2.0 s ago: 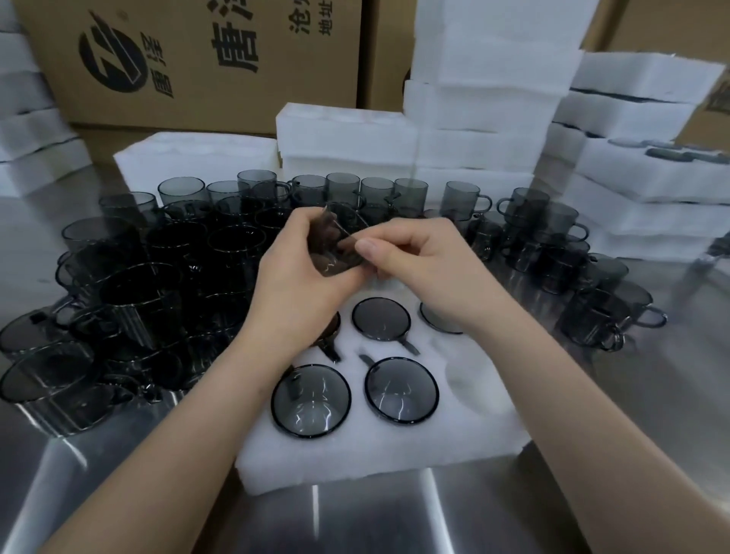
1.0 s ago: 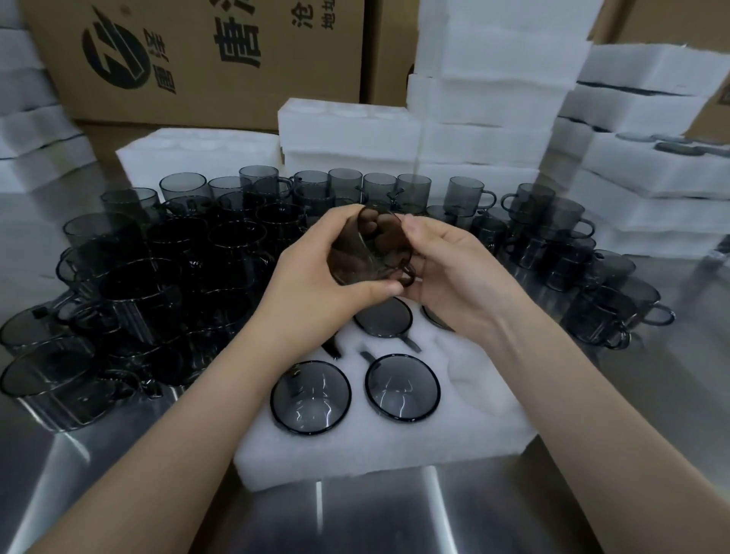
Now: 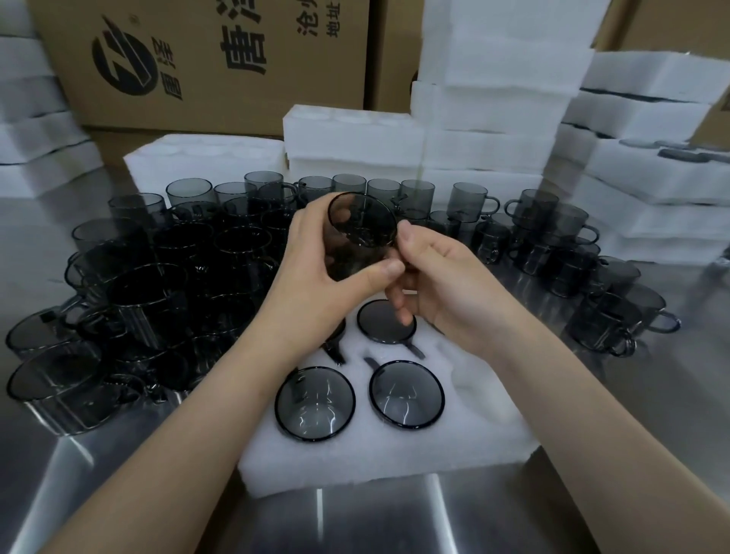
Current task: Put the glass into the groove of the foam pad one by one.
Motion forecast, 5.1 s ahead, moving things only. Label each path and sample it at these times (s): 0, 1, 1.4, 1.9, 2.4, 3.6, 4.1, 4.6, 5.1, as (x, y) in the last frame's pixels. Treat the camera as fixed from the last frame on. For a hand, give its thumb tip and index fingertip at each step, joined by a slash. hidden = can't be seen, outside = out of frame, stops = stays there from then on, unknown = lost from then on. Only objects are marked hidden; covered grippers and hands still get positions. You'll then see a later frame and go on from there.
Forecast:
smoky glass cup with handle: (360, 235) (376, 246) (381, 246) (387, 247) (398, 241) (390, 262) (400, 274) (396, 274) (370, 265)
left hand: (397, 266)/(365, 200) (394, 257)/(376, 228) (369, 237)/(384, 213) (406, 288)/(392, 211) (399, 286)/(385, 234) (425, 310)/(402, 203) (410, 318)/(432, 226) (399, 314)/(416, 232) (421, 313)/(389, 223)
right hand: (396, 224)/(392, 267) (418, 203)/(414, 281) (388, 228)/(364, 214) (411, 209)/(381, 204) (418, 199)/(365, 214) (392, 231)/(362, 222) (403, 227)/(391, 211) (389, 220)/(361, 224) (375, 242)/(367, 233)

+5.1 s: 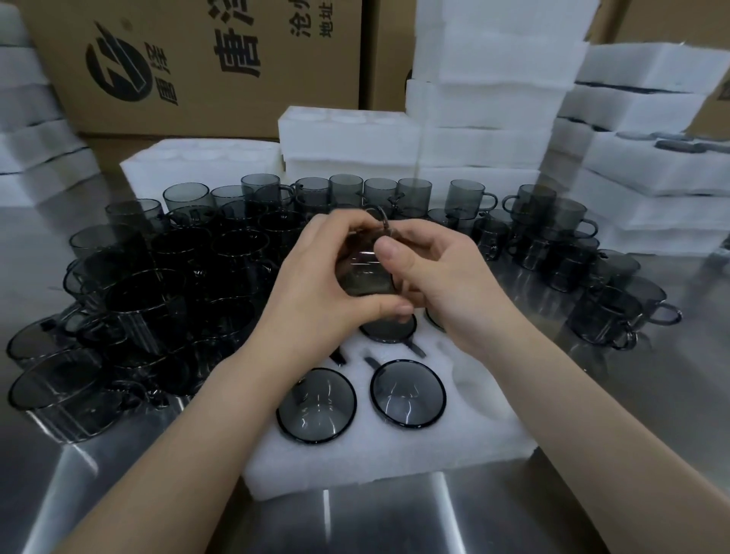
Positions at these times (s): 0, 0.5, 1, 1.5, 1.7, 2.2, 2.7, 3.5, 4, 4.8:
smoky glass cup with handle: (368, 265) (363, 240) (381, 259) (379, 241) (393, 235) (382, 254) (384, 262) (389, 256) (459, 305) (480, 356)
left hand: (421, 312)/(386, 222) (396, 282)/(371, 222) (422, 293)/(393, 227) (393, 283)/(373, 199) (403, 270)/(376, 188) (368, 238)/(367, 223) (358, 230)/(353, 265) (359, 251)/(368, 235) (385, 286)/(395, 284) (372, 288)/(379, 291)
right hand: (372, 242)/(364, 233) (390, 240)/(362, 213) (402, 215)/(389, 248) (420, 203)/(383, 212) (411, 213)/(379, 207) (377, 254)/(376, 208) (368, 280)/(364, 216) (398, 233)/(374, 205) (437, 277)/(422, 264) (438, 358)/(430, 334)

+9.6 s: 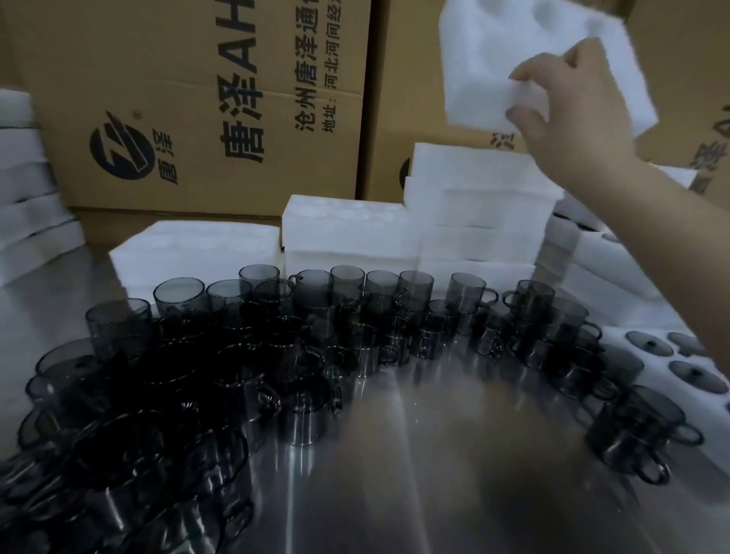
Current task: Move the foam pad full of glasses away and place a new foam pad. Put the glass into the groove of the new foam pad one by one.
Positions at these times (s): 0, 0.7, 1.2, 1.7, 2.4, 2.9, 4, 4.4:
white foam pad with six grooves: hidden hidden (447, 537) (451, 538) outside stops
smoky glass cup with handle: (429, 338) (429, 338) (429, 338) (434, 350) (406, 365) (419, 384) (420, 379) (418, 373)

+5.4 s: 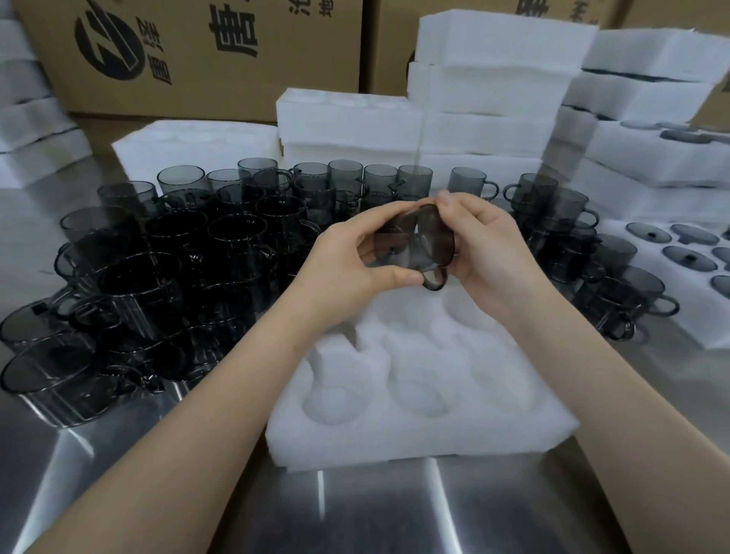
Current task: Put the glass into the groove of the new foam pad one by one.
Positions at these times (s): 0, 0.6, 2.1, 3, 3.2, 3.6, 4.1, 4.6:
smoky glass cup with handle: (414, 241) (411, 240) (388, 227) (410, 231) (415, 232) (415, 230) (423, 234) (418, 242)
left hand: (416, 283)/(415, 208) (423, 273)/(416, 217) (396, 236)/(383, 203) (419, 267)/(416, 192) (419, 272)/(410, 206) (413, 274)/(408, 189) (419, 276)/(429, 197) (426, 276)/(422, 185)
right hand: (435, 198)/(418, 211) (426, 200)/(420, 217) (435, 190)/(426, 241) (423, 202)/(404, 191) (439, 195)/(409, 192) (434, 189)/(384, 214) (435, 189)/(386, 200) (417, 210)/(387, 202)

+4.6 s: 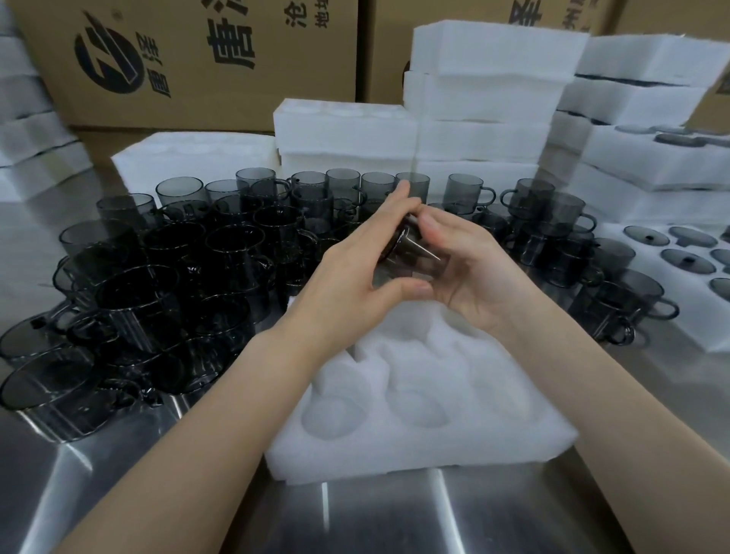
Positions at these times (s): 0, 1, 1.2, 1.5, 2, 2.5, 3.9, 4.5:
smoky glass cup with handle: (415, 251) (418, 252) (402, 244) (406, 259) (385, 232) (414, 259) (388, 244) (350, 285)
left hand: (424, 284)/(418, 195) (423, 290)/(419, 211) (425, 276)/(401, 193) (428, 292)/(414, 222) (408, 260)/(387, 205) (426, 294)/(424, 219) (380, 247)/(370, 198) (308, 224)/(346, 246)
right hand: (413, 219)/(384, 212) (420, 205)/(388, 213) (417, 205)/(376, 219) (419, 213)/(398, 240) (415, 243)/(392, 217) (426, 198)/(428, 232) (390, 253)/(401, 193) (326, 268)/(337, 243)

